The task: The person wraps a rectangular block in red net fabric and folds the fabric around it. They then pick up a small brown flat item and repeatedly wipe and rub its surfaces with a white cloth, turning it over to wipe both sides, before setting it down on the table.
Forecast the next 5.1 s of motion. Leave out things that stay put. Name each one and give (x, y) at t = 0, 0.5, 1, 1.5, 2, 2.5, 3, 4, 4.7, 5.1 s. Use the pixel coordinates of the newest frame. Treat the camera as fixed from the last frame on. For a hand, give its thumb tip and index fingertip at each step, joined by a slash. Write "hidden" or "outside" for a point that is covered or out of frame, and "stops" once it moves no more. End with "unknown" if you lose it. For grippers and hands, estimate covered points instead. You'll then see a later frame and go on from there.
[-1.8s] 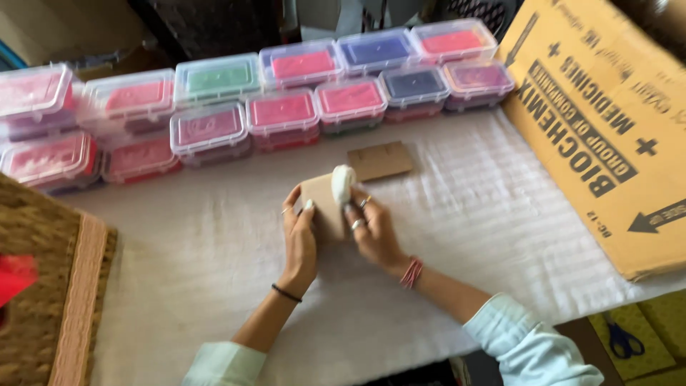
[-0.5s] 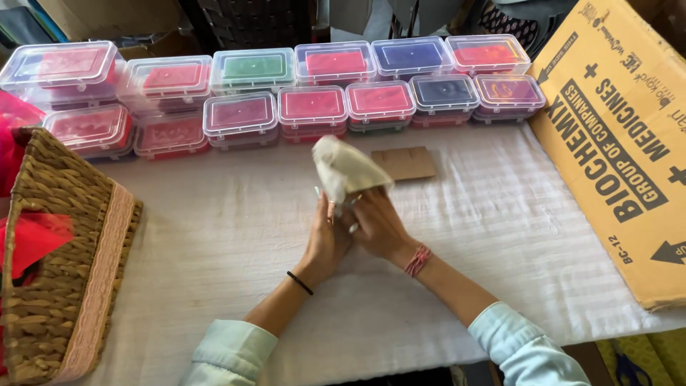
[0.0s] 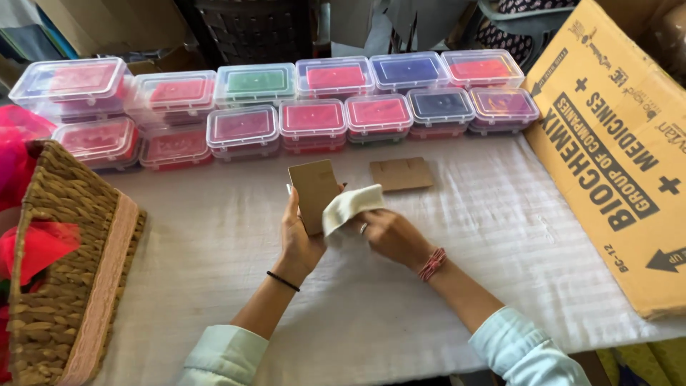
brown cardboard card: (315, 195) (355, 220) (317, 195) (340, 209) (363, 224) (386, 238) (379, 223) (363, 233) (318, 202) (330, 204)
white cloth: (349, 207) (363, 178) (338, 211) (338, 195) (337, 199) (372, 193) (400, 182) (375, 186) (373, 203) (367, 208)
left hand: (287, 187)/(333, 182) (335, 210)/(354, 210) (315, 206)/(318, 185) (328, 214)/(342, 203) (325, 213)/(340, 201) (382, 233)/(377, 229) (368, 223)/(376, 214) (361, 229)/(363, 206) (295, 194)/(315, 190) (306, 197)/(324, 196)
right hand: (361, 231)/(346, 222) (365, 194)/(368, 166) (346, 228)/(337, 210) (348, 233)/(334, 196) (345, 236)/(331, 196) (387, 182)/(389, 198) (421, 176)/(403, 169) (373, 218)/(372, 194) (381, 200)/(368, 195) (353, 218)/(351, 224)

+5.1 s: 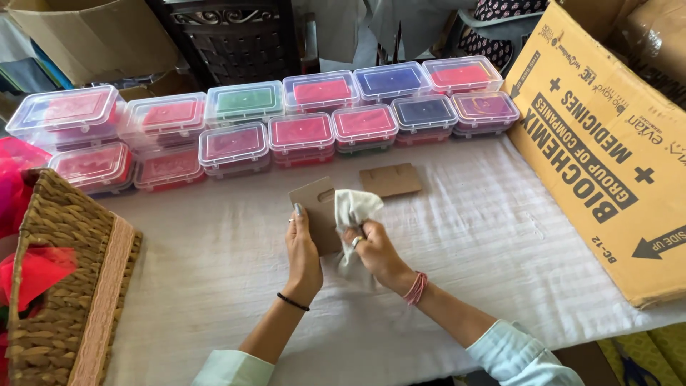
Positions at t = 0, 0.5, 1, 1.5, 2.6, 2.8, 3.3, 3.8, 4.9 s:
brown cardboard card: (319, 214) (352, 229) (330, 217) (348, 261) (363, 258) (348, 237) (294, 218) (310, 218) (329, 234)
brown cardboard card: (390, 180) (390, 180) (390, 180) (390, 180) (390, 180) (390, 180) (390, 180) (390, 180) (362, 177)
white cloth: (356, 217) (381, 206) (363, 208) (349, 198) (384, 200) (393, 193) (335, 241) (433, 202) (388, 224)
left hand: (296, 210)/(314, 208) (337, 223)/(346, 222) (316, 213)/(317, 209) (330, 229)/(353, 219) (359, 247)/(375, 239) (338, 227)/(350, 213) (275, 207)/(292, 201) (288, 208)/(309, 201) (298, 216)/(328, 203)
right hand: (343, 227)/(342, 233) (378, 194)/(380, 214) (360, 217)/(356, 223) (344, 230)/(341, 203) (381, 194)/(378, 195) (392, 189)/(398, 176) (348, 266)/(331, 248) (409, 178)/(433, 174) (396, 199)/(388, 193)

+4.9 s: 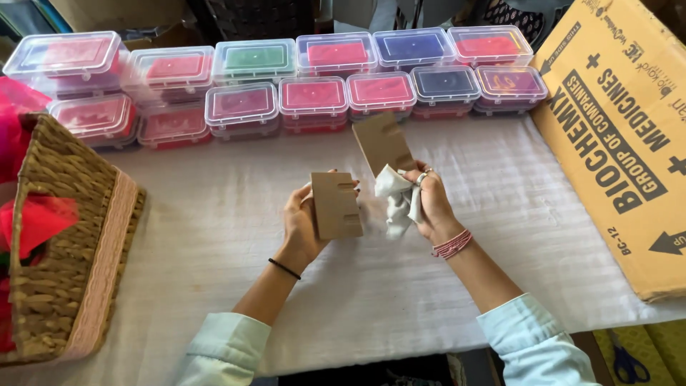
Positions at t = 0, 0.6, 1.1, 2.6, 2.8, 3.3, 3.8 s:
brown cardboard card: (337, 205) (351, 226) (343, 220) hidden hidden hidden hidden
brown cardboard card: (383, 144) (363, 214) (359, 208) (368, 206) (370, 220) (373, 207) (347, 181)
white cloth: (398, 199) (396, 195) (385, 217) (390, 168) (361, 181) (404, 171) (347, 207)
left hand: (306, 185)/(337, 173) (348, 209)/(363, 202) (339, 204)/(360, 192) (365, 206)/(354, 177) (369, 217)/(356, 176) (376, 218)/(354, 178) (322, 181)/(347, 179)
right hand: (408, 173)/(400, 167) (397, 193)/(368, 176) (377, 210)/(366, 178) (402, 183)/(408, 163) (361, 212)/(353, 198) (410, 161)/(406, 148) (367, 216)/(350, 206)

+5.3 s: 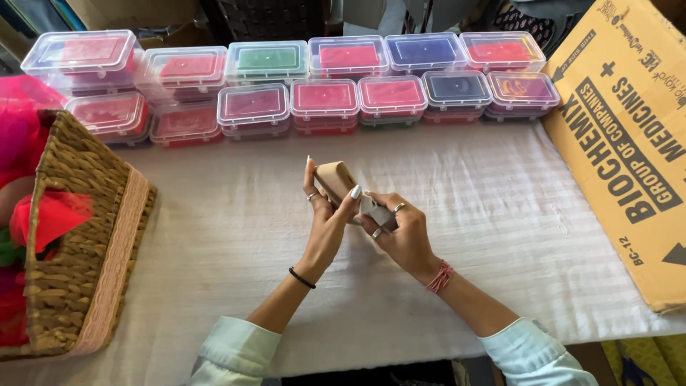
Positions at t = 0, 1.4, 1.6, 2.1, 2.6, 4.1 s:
brown cardboard card: (340, 189) (346, 191) (338, 188) (349, 191) (348, 201) (378, 194)
white cloth: (374, 210) (370, 199) (377, 211) (368, 196) (457, 171) (457, 171)
left hand: (353, 194)/(305, 162) (369, 218)/(341, 166) (361, 211)/(326, 162) (376, 220)/(350, 166) (360, 201)/(343, 173) (354, 200)/(356, 184)
right hand: (357, 221)/(368, 197) (380, 208)/(367, 204) (384, 206)/(372, 204) (384, 206)/(376, 191) (402, 190)/(408, 155) (364, 225)/(391, 161)

